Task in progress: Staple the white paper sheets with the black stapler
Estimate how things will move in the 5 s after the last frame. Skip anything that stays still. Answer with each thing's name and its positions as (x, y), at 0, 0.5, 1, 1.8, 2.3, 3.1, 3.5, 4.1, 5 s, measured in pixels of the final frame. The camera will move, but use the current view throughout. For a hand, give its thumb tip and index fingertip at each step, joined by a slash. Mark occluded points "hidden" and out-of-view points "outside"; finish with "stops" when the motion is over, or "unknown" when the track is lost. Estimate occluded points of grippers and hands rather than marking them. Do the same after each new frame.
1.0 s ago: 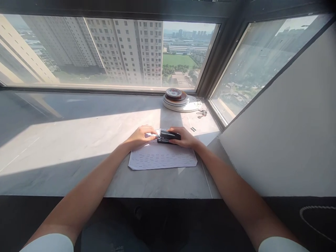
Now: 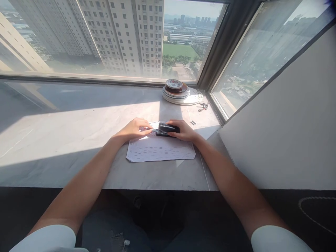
black stapler: (167, 130) (165, 133) (162, 134) (168, 134) (168, 134) (168, 134) (168, 134) (167, 133) (167, 132)
left hand: (151, 132)/(154, 132) (154, 136)/(155, 134) (151, 131)/(153, 128) (137, 110)/(137, 118) (93, 102)/(96, 115) (107, 103)/(106, 117) (151, 119)/(147, 125) (151, 120)/(153, 127) (152, 138)/(155, 131)
right hand: (167, 133)/(164, 129) (166, 137)/(162, 133) (159, 138)/(157, 135) (199, 123)/(195, 124) (169, 123)/(166, 119) (169, 123)/(166, 118) (172, 120)/(169, 117) (168, 140)/(164, 133) (173, 121)/(173, 127)

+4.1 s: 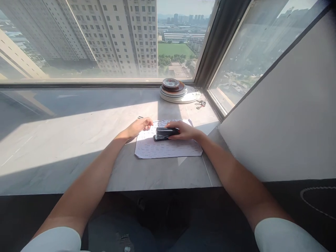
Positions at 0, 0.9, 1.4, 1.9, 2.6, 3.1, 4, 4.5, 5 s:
black stapler: (166, 133) (167, 132) (166, 131) (166, 122) (161, 124) (161, 122) (171, 121) (166, 131) (165, 130)
strip of staples: hidden hidden hidden hidden hidden hidden (145, 118) (149, 120) (161, 122)
left hand: (150, 121)/(152, 128) (152, 139)/(155, 131) (153, 139)/(155, 130) (139, 108)/(151, 120) (142, 111)/(155, 122) (145, 114)/(152, 121) (145, 116)/(146, 120) (149, 119)/(151, 124) (150, 120)/(153, 120)
right hand: (169, 139)/(164, 133) (172, 121)/(173, 127) (167, 135)/(166, 130) (170, 124)/(164, 120) (169, 125)/(157, 126) (167, 126)/(156, 124) (169, 125)/(169, 120) (164, 130)/(163, 124) (166, 122)/(165, 124)

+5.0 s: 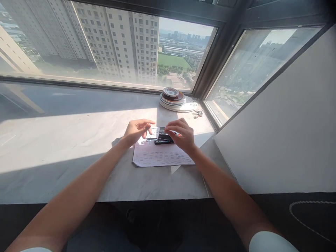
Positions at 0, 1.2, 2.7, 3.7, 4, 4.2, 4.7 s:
strip of staples: (162, 129) (192, 124) stops
strip of staples: hidden (144, 121) (153, 129) (153, 129) (153, 130) hidden hidden
left hand: (151, 126)/(153, 126) (143, 117)/(144, 123) (154, 130)/(155, 131) (153, 129)/(154, 131) (153, 131)/(154, 132) (153, 132)/(155, 132) (153, 134)/(155, 132)
right hand: (167, 129)/(165, 131) (167, 145)/(161, 133) (167, 135)/(165, 127) stops

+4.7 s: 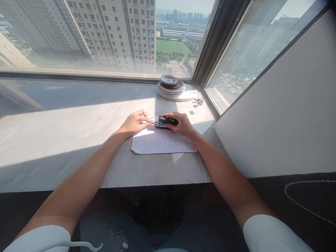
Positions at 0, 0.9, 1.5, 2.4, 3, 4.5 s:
black stapler: (166, 122) (161, 129) (174, 127) (169, 130) (169, 130) (162, 131)
white paper sheets with writing: (164, 139) (164, 139) (164, 139) (164, 139) (122, 147) (167, 138)
left hand: (151, 124)/(152, 122) (153, 131)/(155, 123) (140, 112)/(145, 116) (116, 99)/(112, 111) (83, 95)/(86, 111) (154, 120)/(149, 125)
right hand: (165, 125)/(163, 117) (159, 132)/(156, 123) (174, 132)/(171, 121) (171, 117)/(169, 111) (131, 120)/(128, 112) (166, 134)/(166, 131)

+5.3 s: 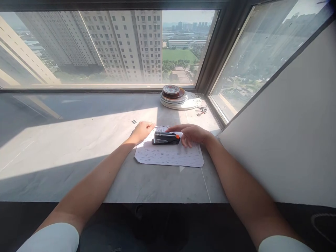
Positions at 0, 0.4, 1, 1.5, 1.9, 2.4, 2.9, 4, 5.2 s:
black stapler: (166, 139) (166, 138) (166, 138) (166, 139) (167, 131) (166, 124) (175, 124) (166, 140) (166, 140)
strip of staples: hidden hidden hidden hidden hidden hidden (151, 116) (162, 129) (190, 119)
right hand: (182, 134)/(170, 131) (179, 138)/(170, 135) (178, 138)/(170, 134) (171, 134)/(167, 129) (167, 137)/(165, 131) (173, 127)/(164, 126) (171, 129)/(172, 123) (165, 130)/(165, 128) (194, 120)/(190, 121)

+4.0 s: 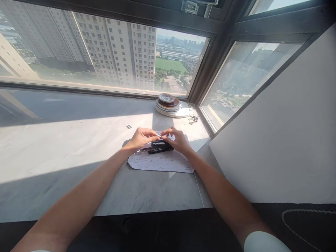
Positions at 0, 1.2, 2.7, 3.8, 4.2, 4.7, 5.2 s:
black stapler: (161, 146) (161, 146) (166, 137) (166, 136) (166, 136) (166, 136) (160, 143)
strip of staples: (129, 127) hidden (153, 130) (156, 134) (156, 135) hidden hidden
strip of staples: (160, 136) (184, 127) stops
left hand: (160, 138)/(159, 137) (132, 129)/(135, 128) (150, 129)/(155, 129) (155, 139)/(157, 137) (154, 140)/(156, 138) (152, 139)/(151, 138) (155, 148)/(156, 138)
right hand: (162, 137)/(162, 135) (187, 128)/(183, 128) (166, 140)/(166, 136) (166, 140)/(167, 137) (166, 140)/(166, 136) (166, 139)/(166, 135) (161, 149)/(158, 142)

